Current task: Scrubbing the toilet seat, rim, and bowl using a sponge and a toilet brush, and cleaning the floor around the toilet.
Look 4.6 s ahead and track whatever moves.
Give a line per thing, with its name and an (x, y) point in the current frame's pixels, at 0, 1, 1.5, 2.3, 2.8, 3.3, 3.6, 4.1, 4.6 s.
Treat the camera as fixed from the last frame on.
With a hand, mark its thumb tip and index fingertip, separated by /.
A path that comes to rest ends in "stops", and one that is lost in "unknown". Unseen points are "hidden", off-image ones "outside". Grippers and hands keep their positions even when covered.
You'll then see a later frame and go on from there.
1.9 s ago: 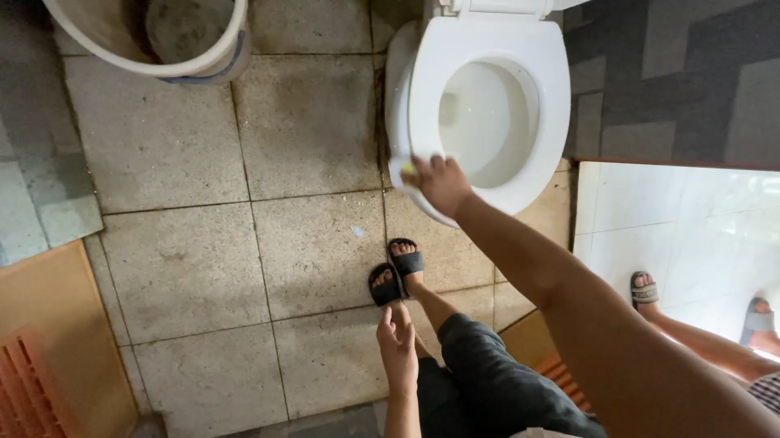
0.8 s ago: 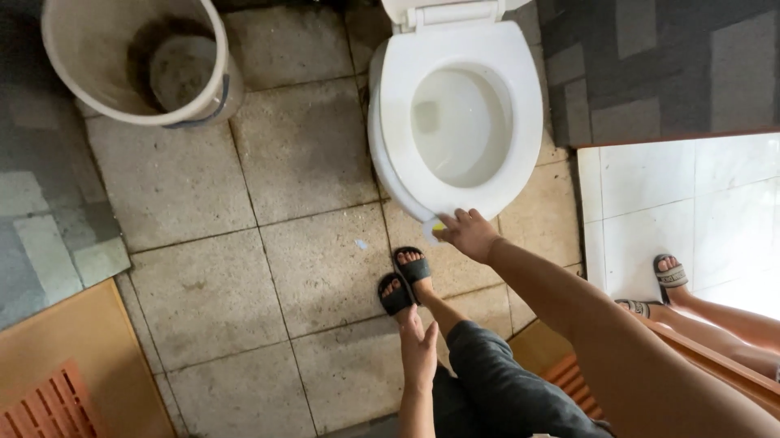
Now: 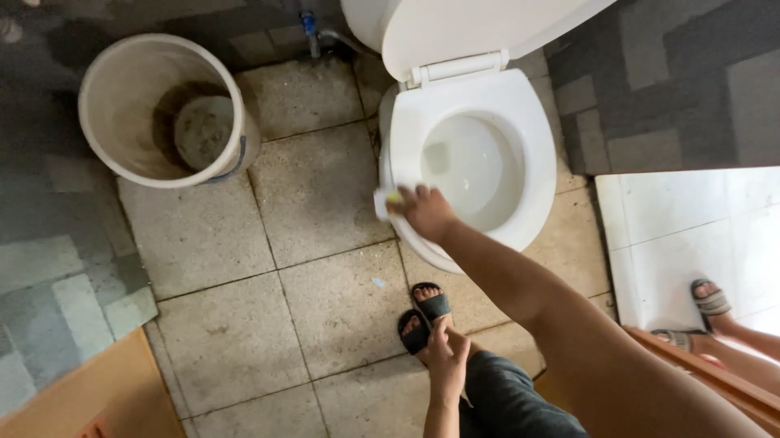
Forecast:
white hand scrub brush with yellow label: (389, 202) (395, 150) (419, 62) (462, 13) outside outside outside (657, 112) (709, 48)
white toilet lid: (475, 24) (475, 24) (508, 9) (494, 8) (475, 15) (478, 35) (493, 60) (477, 151) (481, 106)
left hand: (465, 335)/(447, 314) (431, 253)/(404, 229) outside outside outside outside (524, 36)/(538, 1) (518, 222)/(542, 205) (535, 131)/(556, 100)
right hand: (406, 214)/(388, 203) (410, 162)/(394, 149) (418, 59)/(438, 52) (451, 9)/outside outside outside (637, 47)/outside (642, 146)/(646, 105) (689, 77)/(720, 39)

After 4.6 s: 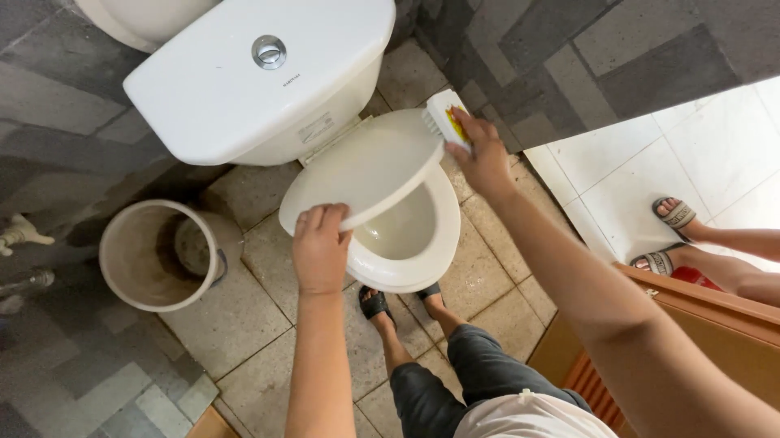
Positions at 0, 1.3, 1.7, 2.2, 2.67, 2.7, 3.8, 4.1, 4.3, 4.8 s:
white hand scrub brush with yellow label: (450, 120) hidden hidden (341, 152) (324, 162) (323, 163) (370, 125) (365, 120) (400, 96) (394, 111)
white toilet lid: (363, 170) (364, 139) (362, 141) (348, 134) (346, 128) (346, 130) (345, 127) (338, 126) (337, 129) (344, 131)
left hand: (350, 228)/(345, 212) (300, 164)/(298, 149) (301, 172)/(294, 159) (288, 165)/(281, 157) (289, 163)/(281, 157) (289, 163)/(281, 157) (290, 167)/(282, 160) (286, 164)/(275, 159) (285, 169)/(276, 162) (282, 172)/(276, 160)
right hand: (445, 145)/(457, 110) (390, 166)/(396, 154) (366, 184)/(366, 170) (328, 155)/(363, 146) (319, 158)/(345, 155) (318, 159)/(343, 157) (361, 131)/(393, 117) (352, 134)/(396, 105) (394, 98)/(421, 95) (388, 111)/(403, 101)

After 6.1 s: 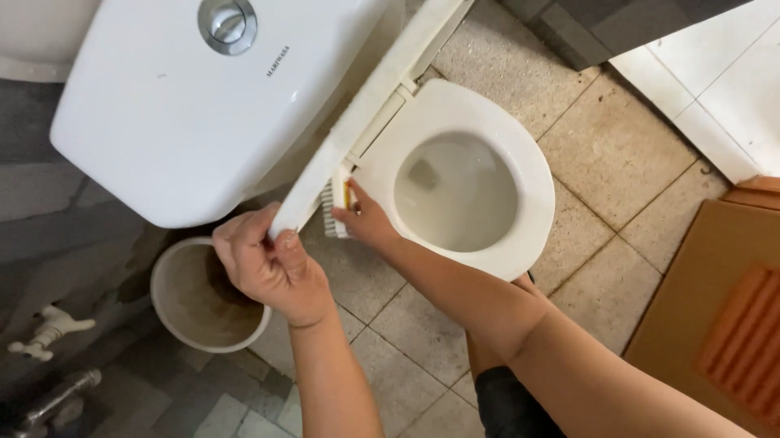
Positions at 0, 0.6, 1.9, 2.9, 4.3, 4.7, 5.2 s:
white hand scrub brush with yellow label: (340, 202) (355, 187) (667, 164) (442, 171) (520, 195) (490, 231) (554, 291)
white toilet lid: (366, 109) (373, 121) (453, 174) (440, 178) stops
left hand: (291, 229)/(275, 208) (301, 245)/(284, 218) (437, 276)/(440, 279) (483, 284)/(442, 289) (481, 350)/(459, 334) (499, 291)/(476, 282) (584, 297)/(543, 280)
right hand: (331, 211)/(351, 181) (352, 213)/(356, 171) (659, 177)/(697, 146) (464, 189)/(436, 168) (526, 218)/(524, 182) (497, 259)/(491, 219) outside/(768, 166)

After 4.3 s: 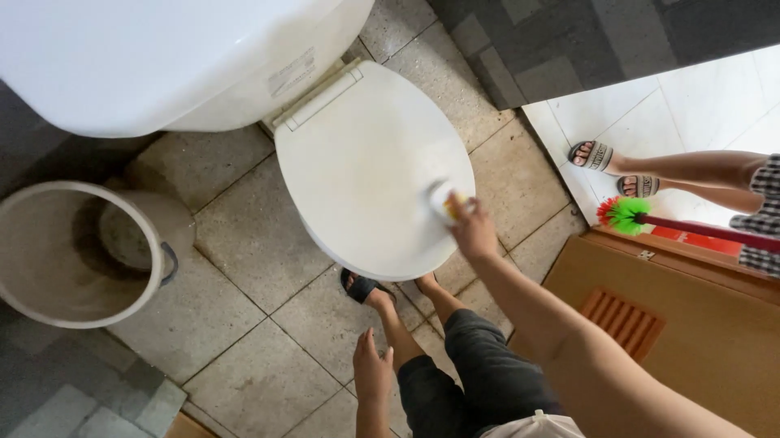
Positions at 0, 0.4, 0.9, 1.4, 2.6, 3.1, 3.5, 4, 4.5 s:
white hand scrub brush with yellow label: (447, 203) (416, 232) (469, 286) outside outside stops
red-handled toilet brush with green and orange bristles: (707, 231) (707, 231) (771, 276) (647, 241) (376, 322) (461, 210) (458, 188) (502, 212) (437, 211)
left hand: (390, 346)/(371, 330) (419, 286)/(397, 277) (492, 292)/(460, 276) outside (222, 420)/(231, 407) (388, 395)/(370, 357) (422, 338)/(396, 309) (453, 315)/(420, 280) (428, 229)/(417, 227)
right hand: (449, 225)/(452, 192) (419, 259)/(419, 221) (626, 231)/(621, 211) (676, 210)/(661, 198) (416, 311)/(392, 268) (475, 232)/(462, 195) (463, 216)/(456, 203) (504, 254)/(495, 233) (431, 218)/(422, 185)

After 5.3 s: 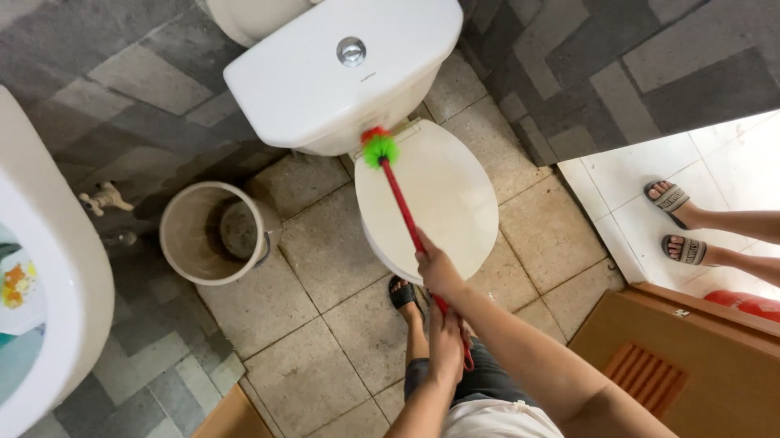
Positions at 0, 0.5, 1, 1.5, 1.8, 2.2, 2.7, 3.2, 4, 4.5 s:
red-handled toilet brush with green and orange bristles: (416, 237) (412, 225) (362, 222) (378, 180) (442, 132) (415, 129) (345, 189) (464, 215) (490, 192) (463, 245)
left hand: (451, 307)/(454, 311) (461, 318)/(466, 310) (417, 296)/(432, 277) (452, 234)/(454, 215) (460, 213)/(471, 196) (445, 212)/(454, 198) (442, 254)/(452, 246) (528, 291)/(514, 268) (419, 351)/(415, 339) (395, 372)/(388, 361)
right hand: (420, 255)/(418, 227) (423, 258)/(421, 223) (377, 258)/(360, 224) (386, 220)/(372, 184) (442, 158)/(439, 119) (419, 162)/(417, 122) (362, 224)/(342, 189) (494, 248)/(489, 245) (491, 205)/(492, 179) (467, 257)/(464, 234)

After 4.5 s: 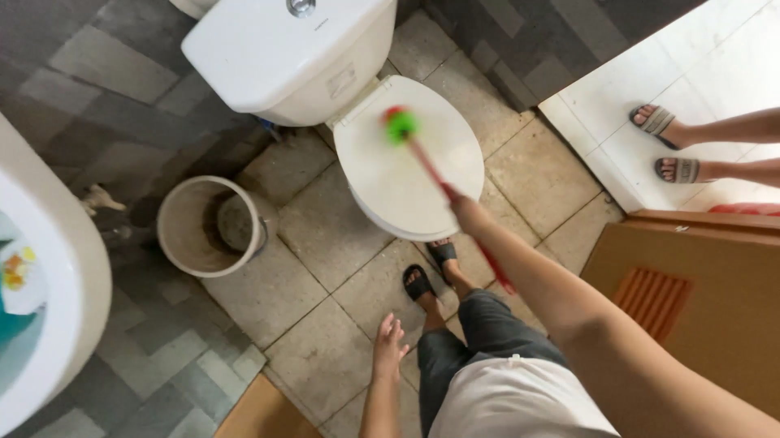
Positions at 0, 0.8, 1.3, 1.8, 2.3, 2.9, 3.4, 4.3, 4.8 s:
white toilet lid: (409, 156) (408, 152) (417, 149) (416, 154) (424, 149) (347, 100) (366, 93) (351, 70) (346, 76)
red-handled toilet brush with green and orange bristles: (446, 192) (583, 287) (568, 299) (570, 301) (570, 302) (563, 250) (507, 195) (432, 180) (422, 214)
left hand: (396, 321)/(391, 314) (437, 238)/(432, 234) (437, 236)/(426, 231) (430, 239)/(420, 229) (416, 229)/(409, 228) (299, 88)/(291, 90) (328, 129)/(337, 123) (290, 108)/(304, 91) (302, 110)/(312, 95)
right hand: (451, 204)/(445, 182) (587, 315)/(583, 310) (572, 322)/(569, 317) (575, 326)/(572, 322) (577, 326)/(576, 321) (584, 296)/(580, 267) (526, 224)/(515, 198) (451, 206)/(440, 182) (452, 239)/(437, 215)

